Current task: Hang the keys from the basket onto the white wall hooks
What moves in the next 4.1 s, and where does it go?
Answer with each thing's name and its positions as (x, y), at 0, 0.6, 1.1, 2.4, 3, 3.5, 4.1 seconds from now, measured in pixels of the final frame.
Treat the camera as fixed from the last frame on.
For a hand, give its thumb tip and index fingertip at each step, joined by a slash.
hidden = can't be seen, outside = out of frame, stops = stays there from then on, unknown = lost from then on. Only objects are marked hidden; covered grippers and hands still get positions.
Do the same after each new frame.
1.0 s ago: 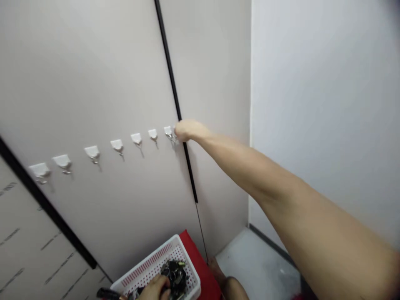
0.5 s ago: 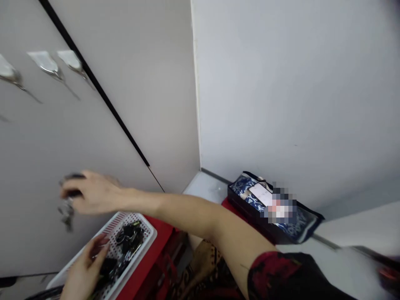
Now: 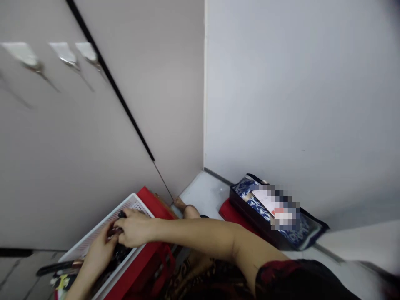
black car key fob with strap: (57, 268) (57, 268) (57, 268) (52, 277) outside outside outside
left hand: (122, 229)/(121, 222) outside outside/(4, 271) (45, 286)/(48, 275) outside outside unknown
right hand: (119, 239)/(117, 228) (3, 148)/(21, 191) outside/(24, 256) (54, 277)/(52, 276) outside unknown

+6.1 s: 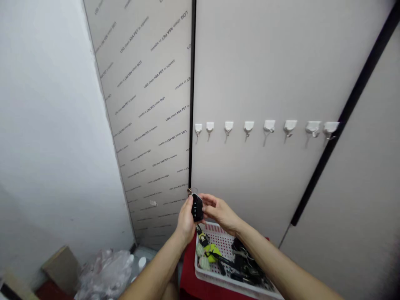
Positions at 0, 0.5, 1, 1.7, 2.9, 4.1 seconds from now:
black car key fob with strap: (197, 207) (194, 208) (197, 209) (202, 213) (198, 168) (198, 167)
left hand: (193, 196)/(199, 199) (191, 198)/(199, 198) (192, 197)/(202, 205) (198, 206)/(211, 219) (202, 173)/(201, 175) (202, 183)/(200, 183)
right hand: (201, 210)/(196, 198) (198, 206)/(193, 198) (203, 208)/(199, 205) (202, 186)/(202, 187) (197, 141)/(196, 145) (203, 165)/(201, 169)

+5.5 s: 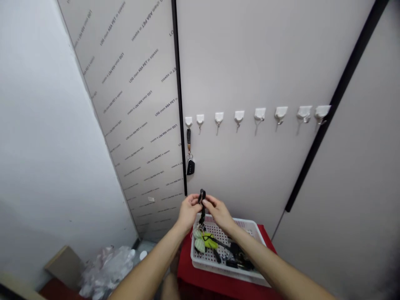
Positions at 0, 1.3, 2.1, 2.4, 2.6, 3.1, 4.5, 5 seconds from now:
lime green key fob with bow and lanyard: (202, 236) (203, 171) stops
small bunch of black-headed keys: hidden hidden (230, 230) (225, 220) (227, 216) (230, 204) (218, 139) (218, 139)
left hand: (204, 205)/(202, 197) (199, 146)/(200, 143) (217, 241)/(219, 231) (227, 231)/(229, 225) (226, 223)/(227, 222) (230, 200)/(230, 200) (204, 245)/(208, 240) (212, 237)/(220, 231)
right hand: (204, 201)/(198, 196) (204, 136)/(202, 138) (232, 235)/(226, 227) (227, 218)/(225, 221) (231, 208)/(230, 213) (242, 192)/(235, 198) (217, 237)/(211, 237) (220, 220)/(222, 229)

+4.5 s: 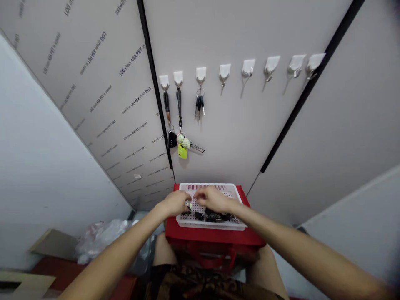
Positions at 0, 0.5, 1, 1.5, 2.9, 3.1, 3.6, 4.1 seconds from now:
black car key fob with strap: (171, 133) (171, 133) (171, 133) (171, 133) (165, 132) (166, 132) (156, 135) (160, 133)
large ring of black-headed keys: hidden (207, 195) (215, 178) (210, 175) (220, 98) stops
left hand: (188, 209)/(192, 204) (195, 201)/(202, 195) (214, 183)/(215, 180) (213, 167)/(211, 169) (168, 143)/(163, 133) (174, 142)/(168, 134) (159, 139)/(162, 138) (172, 149)/(172, 140)
right hand: (199, 201)/(194, 201) (202, 186)/(204, 193) (217, 163)/(215, 166) (215, 169)/(212, 170) (221, 155)/(217, 146) (208, 179)/(203, 177) (176, 144)/(177, 141) (178, 141)/(174, 144)

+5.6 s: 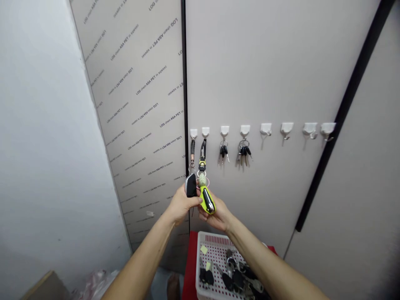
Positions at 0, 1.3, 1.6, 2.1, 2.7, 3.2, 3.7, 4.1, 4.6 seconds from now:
key bunch with round black heads: hidden hidden hidden hidden (240, 266) (253, 265) (243, 239) (244, 237) (243, 234)
left hand: (204, 201)/(201, 184) (198, 196)/(193, 183) (196, 194)/(191, 191) (199, 196)/(197, 192) (193, 193)/(191, 190) (189, 170)/(188, 166) (243, 238)/(242, 238) (246, 246)/(243, 239) (244, 242)/(243, 244)
right hand: (204, 188)/(198, 194) (206, 207)/(206, 195) (206, 209)/(209, 194) (206, 206)/(208, 191) (247, 274)/(237, 266) (248, 252)/(248, 255) (244, 222)/(243, 223) (242, 219)/(240, 218) (247, 216)/(244, 218)

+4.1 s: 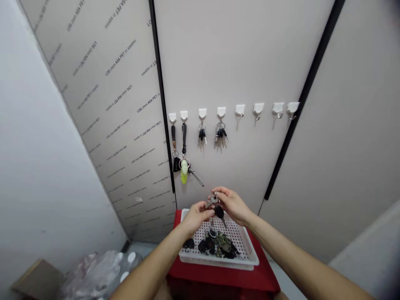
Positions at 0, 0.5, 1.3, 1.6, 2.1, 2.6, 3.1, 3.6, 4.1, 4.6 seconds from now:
key bunch with round black heads: (216, 208) (216, 206) (225, 230) hidden hidden hidden hidden hidden hidden hidden
key bunch with brass tag and rings: (219, 241) (219, 241) (219, 241) (219, 241) (218, 241) (217, 220) (224, 194) (242, 134) (237, 138) (237, 138)
left hand: (217, 214)/(216, 210) (216, 211)/(216, 214) (176, 138)/(173, 137) unknown
right hand: (215, 193)/(214, 193) (220, 191)/(218, 192) (225, 224)/(222, 228) (231, 223)/(225, 225) (214, 229)/(211, 231) (220, 207)/(220, 208) (227, 188)/(227, 192) (249, 115)/(248, 118) (248, 134)/(245, 129) (229, 233)/(221, 228)

